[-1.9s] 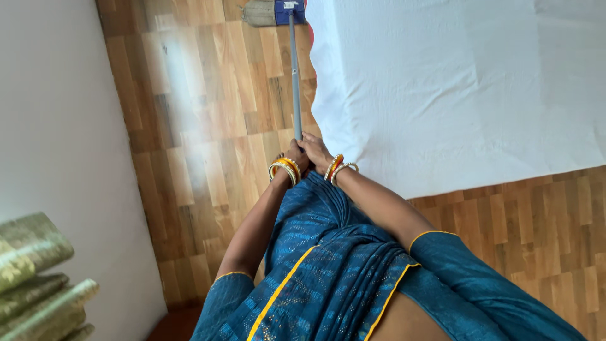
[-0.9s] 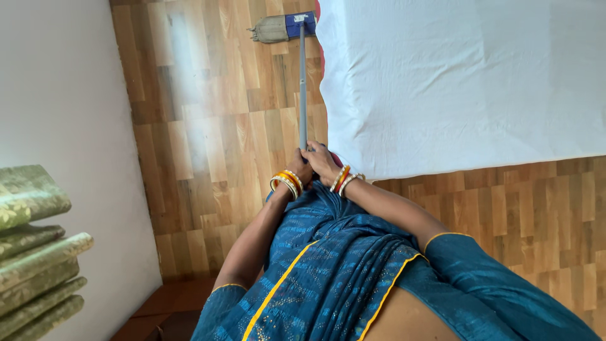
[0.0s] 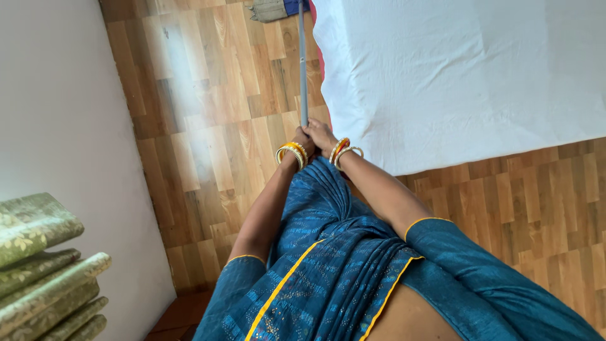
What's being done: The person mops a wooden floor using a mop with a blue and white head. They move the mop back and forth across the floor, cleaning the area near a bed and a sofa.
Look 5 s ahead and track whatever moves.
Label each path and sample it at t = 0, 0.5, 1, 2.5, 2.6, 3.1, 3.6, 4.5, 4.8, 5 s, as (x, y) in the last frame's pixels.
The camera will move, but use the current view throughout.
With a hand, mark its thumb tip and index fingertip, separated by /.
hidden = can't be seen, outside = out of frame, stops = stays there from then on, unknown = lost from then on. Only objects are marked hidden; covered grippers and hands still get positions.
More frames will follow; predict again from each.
flat mop with blue head and grey handle: (302, 60) (316, 133) (318, 165) (314, 167) (316, 185) (315, 207) (297, 143) (275, 144) (264, 177) (255, 195)
left hand: (314, 132)/(306, 132) (328, 206)/(319, 200) (330, 239)/(319, 230) (324, 239)/(315, 233) (327, 258)/(316, 250) (326, 284)/(315, 270) (299, 214)/(289, 208) (270, 212)/(266, 213) (264, 255)/(260, 256) (263, 272)/(261, 274)
right hand: (304, 126)/(301, 121) (318, 200)/(317, 190) (319, 231)/(320, 220) (313, 231)/(312, 222) (315, 249)/(315, 236) (313, 274)/(314, 259) (286, 205)/(289, 194) (260, 208)/(267, 195) (256, 251)/(258, 236) (252, 269)/(255, 251)

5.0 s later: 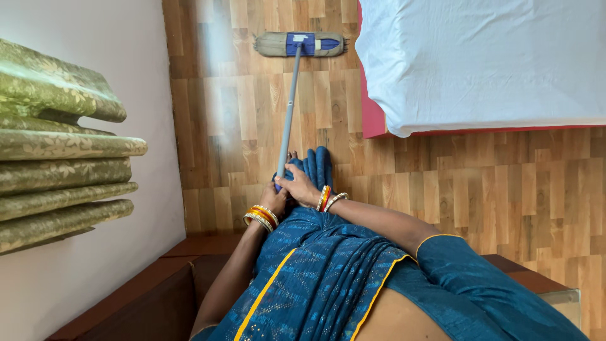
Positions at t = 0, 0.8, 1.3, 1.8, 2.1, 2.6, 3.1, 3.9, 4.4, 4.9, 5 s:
flat mop with blue head and grey handle: (291, 102) (260, 17) outside (247, 32) (240, 67) (229, 62) outside outside (174, 54) (172, 28) (167, 11)
left hand: (288, 183)/(284, 188) (259, 93)/(255, 100) (263, 57)/(258, 64) (256, 115)/(251, 121) (246, 152)/(245, 158) (242, 149)/(237, 153) (204, 57)/(201, 65) (191, 84)/(191, 91) (194, 142)/(195, 148) (194, 112)/(192, 118) (190, 95)/(188, 102)
right hand: (278, 177)/(281, 165) (248, 82)/(248, 77) (248, 45)/(249, 47) (244, 106)/(251, 100) (234, 144)/(238, 140) (229, 139)/(238, 130) (189, 45)/(189, 47) (178, 75)/(193, 69) (172, 130)/(185, 121) (178, 104)/(189, 97) (172, 85)/(186, 78)

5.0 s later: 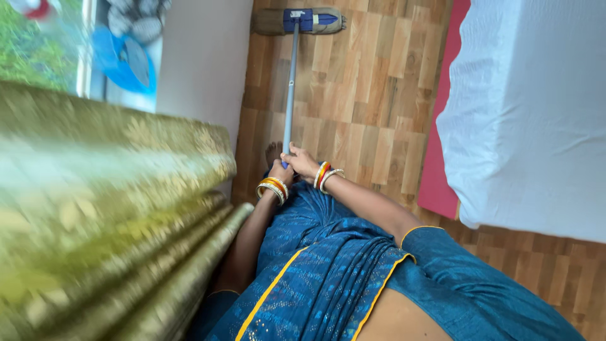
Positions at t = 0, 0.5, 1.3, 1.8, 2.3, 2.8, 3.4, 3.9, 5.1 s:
flat mop with blue head and grey handle: (292, 82) outside (287, 62) (292, 130) (283, 114) (293, 107) (317, 188) (321, 210) (301, 162)
left hand: (291, 163)/(284, 165) (273, 66)/(271, 76) (285, 143)/(280, 149) (283, 208)/(282, 215) (274, 188)/(272, 192) (298, 176)/(293, 181) (317, 263)/(315, 264) (316, 294)/(314, 292) (304, 230)/(306, 233)
right hand: (281, 154)/(289, 143) (259, 52)/(271, 48) (273, 135)/(281, 125) (275, 209)/(281, 191) (264, 187)/(269, 175) (284, 169)/(289, 157) (307, 265)/(307, 254) (308, 294)/(315, 277) (295, 242)/(296, 226)

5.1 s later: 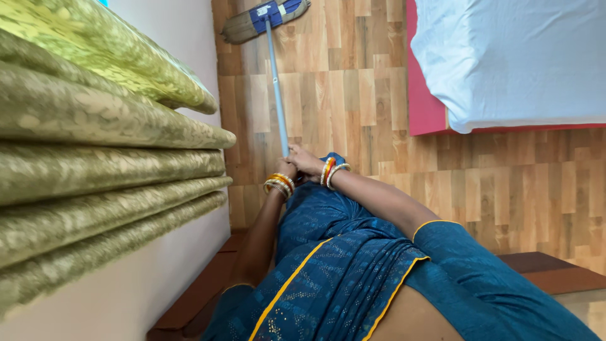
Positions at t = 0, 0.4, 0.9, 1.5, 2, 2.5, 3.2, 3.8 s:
flat mop with blue head and grey handle: (276, 80) (286, 112) (315, 116) (300, 79) (292, 61) (323, 91) (342, 88) (307, 6)
left hand: (296, 156)/(299, 161) (307, 184)/(301, 190) (343, 172)/(338, 172) (343, 128)/(331, 124) (338, 121)/(337, 113) (367, 139)/(352, 138) (370, 131)/(346, 123) (335, 50)/(316, 50)
right hand: (285, 157)/(285, 146) (291, 175)/(293, 179) (354, 180)/(349, 181) (336, 124)/(324, 132) (331, 105)/(321, 110) (366, 153)/(364, 155) (389, 150)/(385, 147) (339, 65)/(339, 66)

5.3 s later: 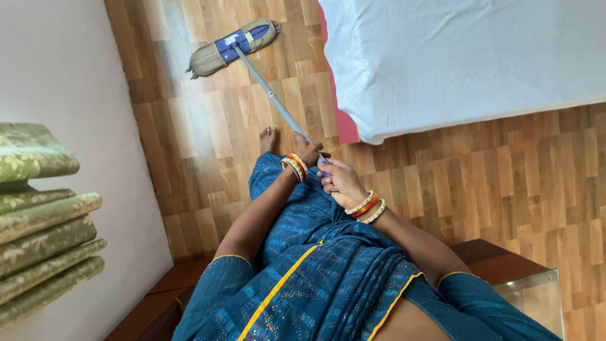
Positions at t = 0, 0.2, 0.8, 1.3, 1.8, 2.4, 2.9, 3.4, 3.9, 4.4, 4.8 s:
flat mop with blue head and grey handle: (271, 95) (261, 74) outside (254, 12) (314, 56) (304, 36) outside outside (313, 47) (313, 14) outside
left hand: (320, 145)/(294, 134) (307, 129)/(282, 117) (256, 48)/(240, 41) (306, 78)/(276, 67) (357, 115)/(328, 105) (336, 105)/(315, 92) (317, 33)/(302, 31) (315, 77)/(311, 62) (342, 117)/(334, 105) (339, 85)/(326, 67) (317, 13)/(310, 0)
right hand: (322, 165)/(320, 165) (304, 143)/(302, 142) (242, 54)/(243, 54) (301, 84)/(298, 84) (359, 129)/(356, 128) (327, 115)/(329, 106) (302, 49)/(304, 40) (306, 79)/(307, 72) (340, 128)/(339, 123) (339, 97)/(338, 90) (311, 12)/(310, 10)

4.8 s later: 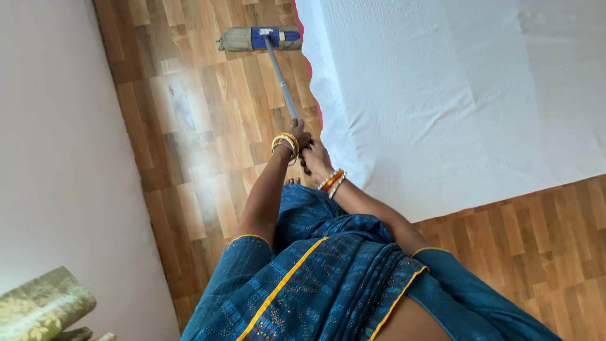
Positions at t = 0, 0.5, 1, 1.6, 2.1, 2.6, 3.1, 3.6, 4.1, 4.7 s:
flat mop with blue head and grey handle: (283, 84) (283, 82) (316, 148) (330, 179) (305, 140) (304, 147) (330, 194) (355, 243) (336, 210) (318, 181)
left hand: (309, 131)/(303, 117) (310, 141)/(309, 135) (344, 193)/(339, 187) (358, 223)/(353, 219) (333, 187)/(330, 184) (333, 206)/(331, 201) (358, 245)/(352, 241) (385, 279)/(375, 265) (363, 251)/(348, 235) (340, 218)/(336, 206)
right hand: (303, 149)/(303, 144) (302, 155)/(304, 144) (346, 223)/(346, 207) (364, 259)/(362, 242) (331, 213)/(331, 201) (330, 230)/(330, 220) (365, 277)/(363, 262) (398, 326)/(396, 314) (368, 291)/(367, 281) (339, 256)/(338, 240)

